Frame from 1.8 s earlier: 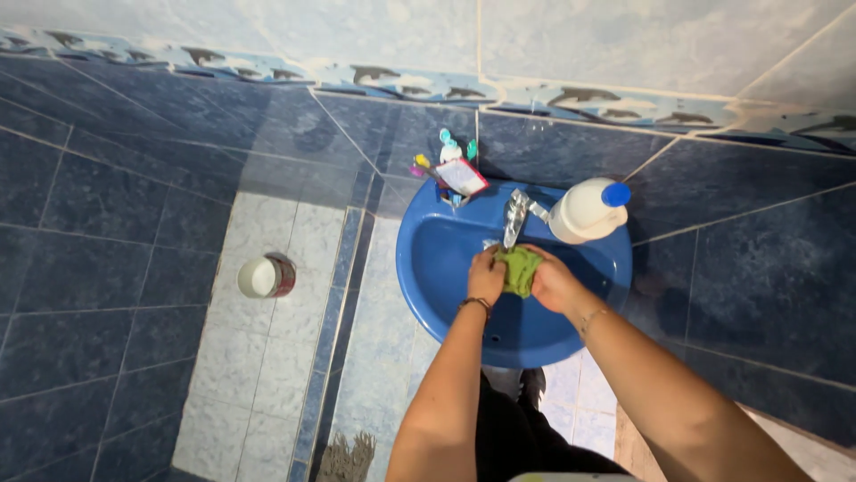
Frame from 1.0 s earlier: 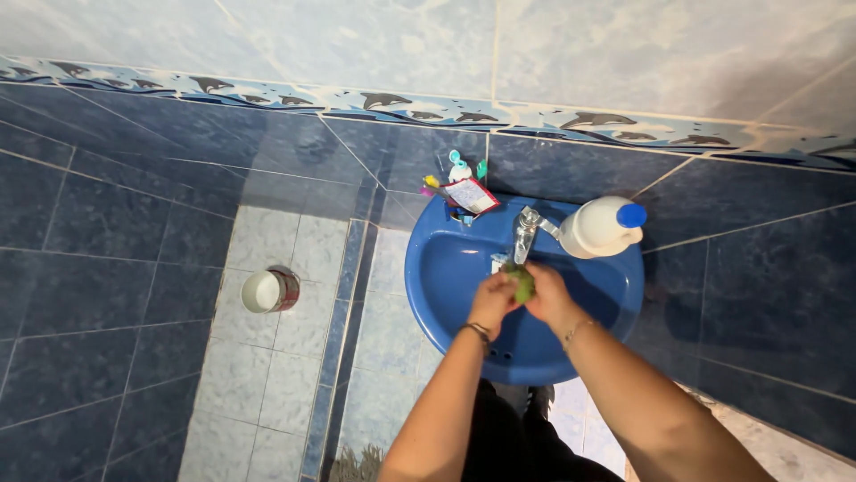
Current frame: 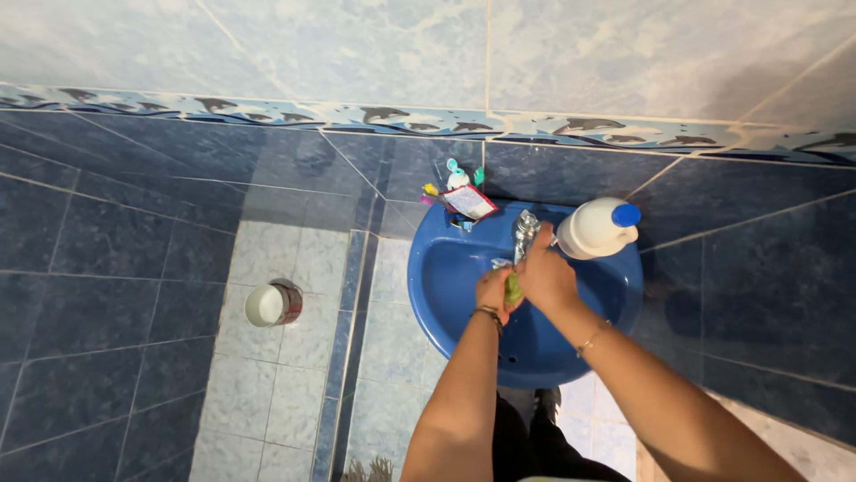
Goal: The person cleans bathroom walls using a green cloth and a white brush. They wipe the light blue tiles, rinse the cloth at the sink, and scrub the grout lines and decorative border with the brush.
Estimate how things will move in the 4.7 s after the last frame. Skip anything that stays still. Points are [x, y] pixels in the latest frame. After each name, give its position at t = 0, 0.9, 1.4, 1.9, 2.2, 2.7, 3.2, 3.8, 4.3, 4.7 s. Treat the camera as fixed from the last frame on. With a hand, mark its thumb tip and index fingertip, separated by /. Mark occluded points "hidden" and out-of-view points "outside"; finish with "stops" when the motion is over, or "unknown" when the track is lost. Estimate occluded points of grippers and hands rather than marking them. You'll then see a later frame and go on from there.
green cloth: [514, 288] [531, 310] [538, 328] [525, 321] [529, 317] [519, 319] [515, 315] [508, 257] [613, 207] [647, 267]
chrome faucet handle: [540, 229] [519, 233] stops
left hand: [510, 265]/[511, 271] [515, 286]/[525, 290] [529, 335]/[532, 314] [515, 318]/[509, 313] [525, 336]/[521, 306] [508, 313]/[506, 312] [527, 327]/[520, 319] [498, 271]/[507, 238] [533, 226]/[539, 200] [648, 302]/[614, 271]
right hand: [524, 263]/[549, 225] [526, 321]/[521, 302] [534, 353]/[530, 340] [520, 329]/[516, 308] [530, 335]/[526, 322] [513, 334]/[510, 319] [523, 321]/[517, 305] [534, 267]/[519, 245] [663, 197]/[639, 170] [678, 283]/[662, 239]

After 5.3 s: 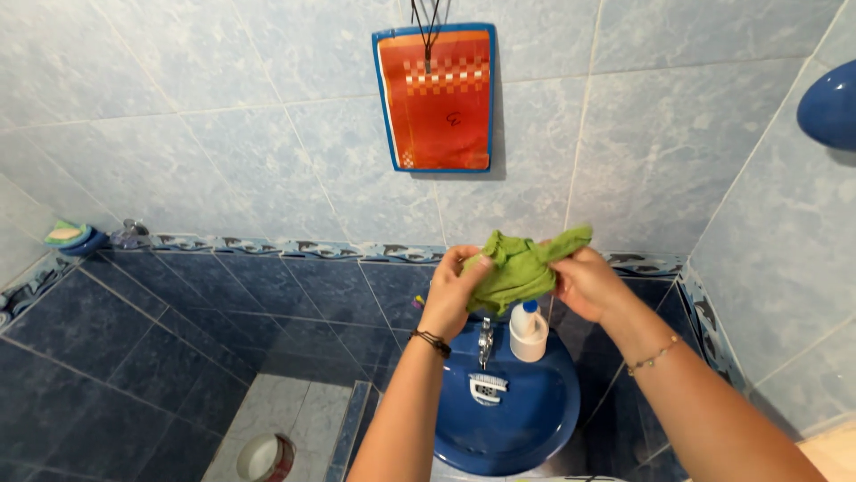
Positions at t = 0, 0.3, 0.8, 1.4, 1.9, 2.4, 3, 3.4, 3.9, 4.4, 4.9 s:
green cloth: [519, 269] [535, 280] [534, 287] [554, 308] [646, 45] [505, 146] [606, 108] [597, 218] [731, 36] outside outside
orange-backed mirror with blue frame: [437, 100] [437, 100] [437, 100] [437, 100] [429, 96] [402, 92] [412, 94] [419, 96] [431, 105] stops
left hand: [485, 261]/[481, 254] [496, 287]/[499, 270] [486, 275]/[472, 263] [485, 284]/[494, 268] [456, 171]/[461, 179] [393, 167]/[396, 173] [418, 168]/[421, 179] [431, 168]/[436, 181] [496, 234]/[495, 241] [498, 200]/[501, 202] [444, 50]/[442, 18]
right hand: [548, 259]/[538, 247] [558, 241]/[544, 232] [557, 272]/[546, 255] [598, 268]/[577, 258] [592, 95]/[621, 45] [479, 183]/[480, 165] [564, 135]/[578, 118] [569, 240]/[568, 229] [651, 58]/[721, 15] [675, 7]/outside [552, 11]/outside

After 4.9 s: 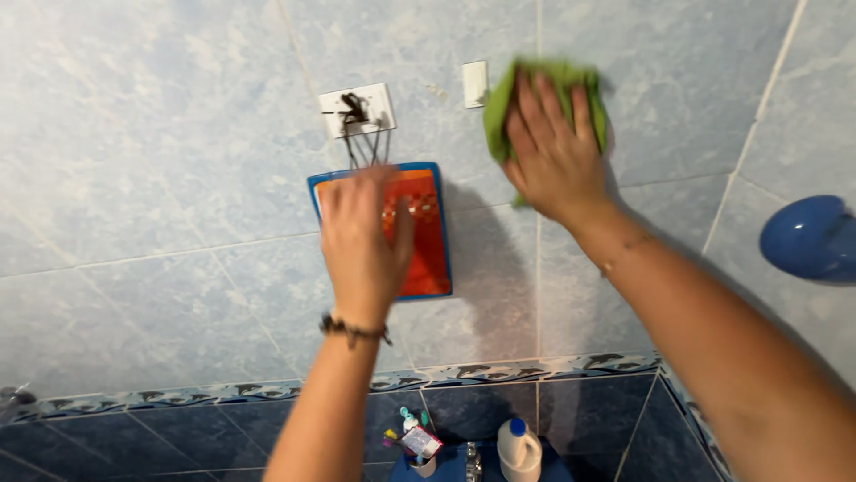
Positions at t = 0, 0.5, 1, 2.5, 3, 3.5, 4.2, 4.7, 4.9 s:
green cloth: [546, 114] outside [275, 27] hidden [139, 161] [184, 241] [229, 321] [227, 214] [219, 294]
left hand: [399, 201]/[392, 174] [287, 162]/[267, 106] [244, 192]/[209, 143] [185, 251]/[149, 218] [131, 251]/[97, 220] [98, 261]/[61, 233] [154, 336]/[130, 312] [143, 362]/[123, 341] [158, 371]/[141, 351]
right hand: [502, 147]/[512, 101] [460, 23]/outside [261, 45]/[272, 16] unknown

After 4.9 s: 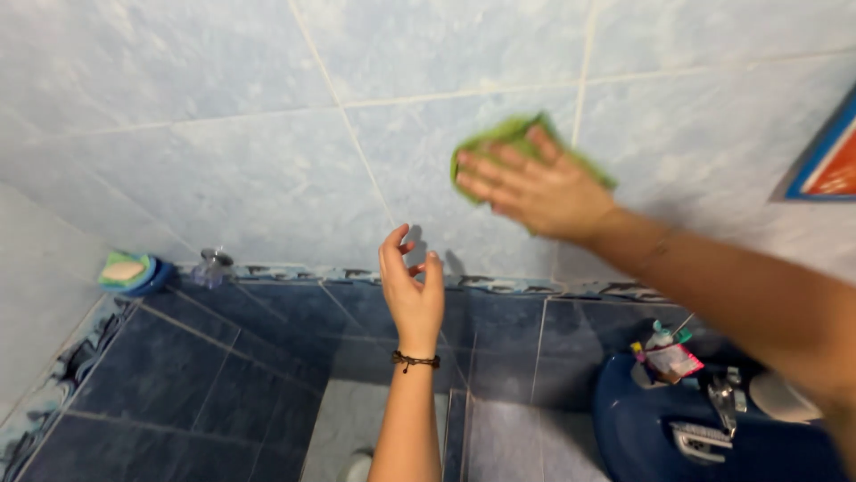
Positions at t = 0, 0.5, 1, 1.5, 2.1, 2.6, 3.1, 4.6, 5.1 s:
green cloth: [515, 158] [483, 240] [418, 198] [512, 268] [625, 220] [709, 128] [712, 169] outside [729, 142]
orange-backed mirror with blue frame: [829, 161] [829, 161] [829, 161] [829, 161] [829, 161] [829, 161] outside outside outside
left hand: [431, 254]/[407, 227] [403, 297]/[378, 275] [380, 317]/[357, 299] [383, 321]/[360, 303] [471, 290]/[447, 264] [513, 280]/[492, 250] [647, 251]/[641, 211] outside outside
right hand: [494, 205]/[457, 177] [480, 246]/[439, 245] [421, 219]/[375, 205] [510, 285]/[471, 276] [598, 235]/[593, 213] [649, 162]/[685, 98] [671, 196]/[734, 141] outside [686, 156]/[697, 108]

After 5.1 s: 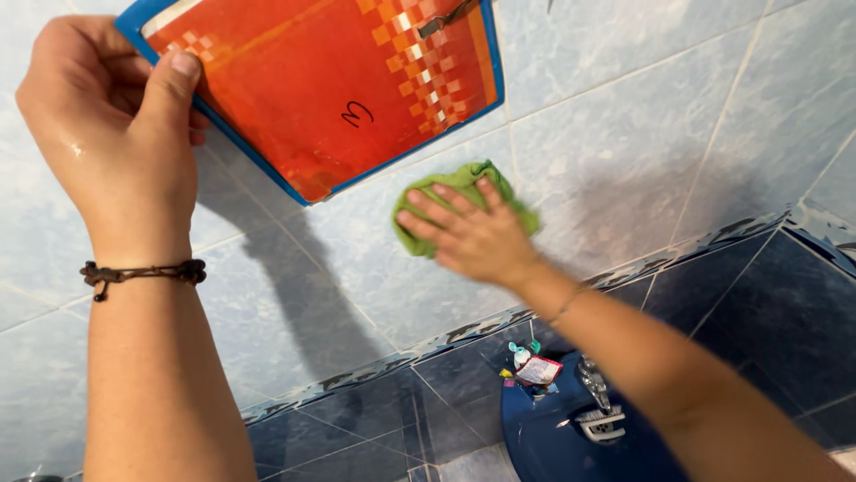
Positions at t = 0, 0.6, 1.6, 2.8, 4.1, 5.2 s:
green cloth: [459, 210] [596, 104] [358, 185] [409, 130] [654, 203] [611, 257]
orange-backed mirror with blue frame: [334, 78] [337, 79] [351, 60] [349, 50] [482, 121] [548, 162]
left hand: [180, 55]/[148, 66] [173, 75]/[153, 69] [193, 54]/[158, 61] [194, 46]/[157, 55] [405, 220]/[396, 230] [464, 267]/[457, 252]
right hand: [439, 227]/[416, 196] [531, 137]/[572, 66] [351, 205]/[316, 168] [396, 154]/[363, 89] [622, 202]/[687, 170] [609, 241]/[658, 241]

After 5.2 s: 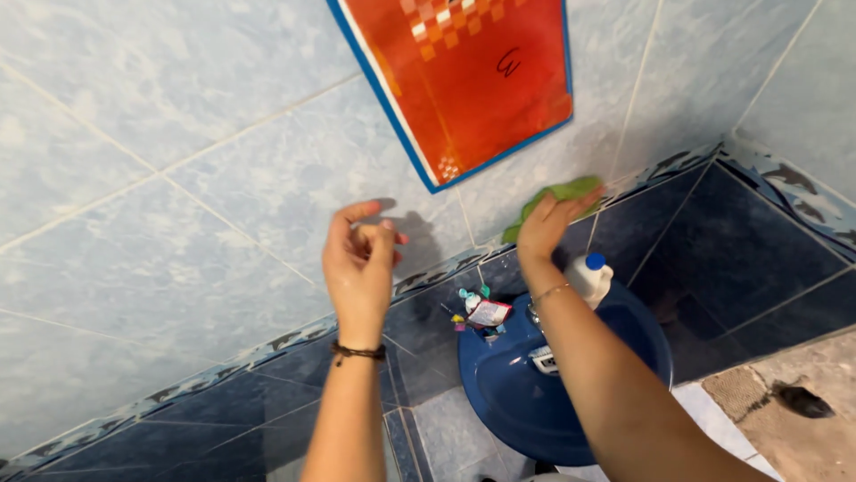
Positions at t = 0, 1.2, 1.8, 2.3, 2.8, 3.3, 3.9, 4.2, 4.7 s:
green cloth: [555, 205] [381, 291] [272, 309] [300, 346] [190, 368] [245, 434] [414, 410] [491, 399] [550, 426]
left hand: [390, 224]/[382, 208] [311, 388]/[308, 378] [289, 434]/[288, 426] [258, 466]/[258, 456] [226, 466]/[229, 456] [228, 443]/[242, 426] [396, 402]/[399, 388] [473, 374]/[480, 379] [546, 394]/[551, 393]
right hand: [552, 188]/[601, 186] [378, 313]/[348, 299] [276, 330]/[232, 331] [314, 351]/[275, 359] [203, 378]/[160, 388] [258, 442]/[230, 427] [449, 391]/[432, 381] [560, 372]/[562, 368] [572, 374]/[561, 365]

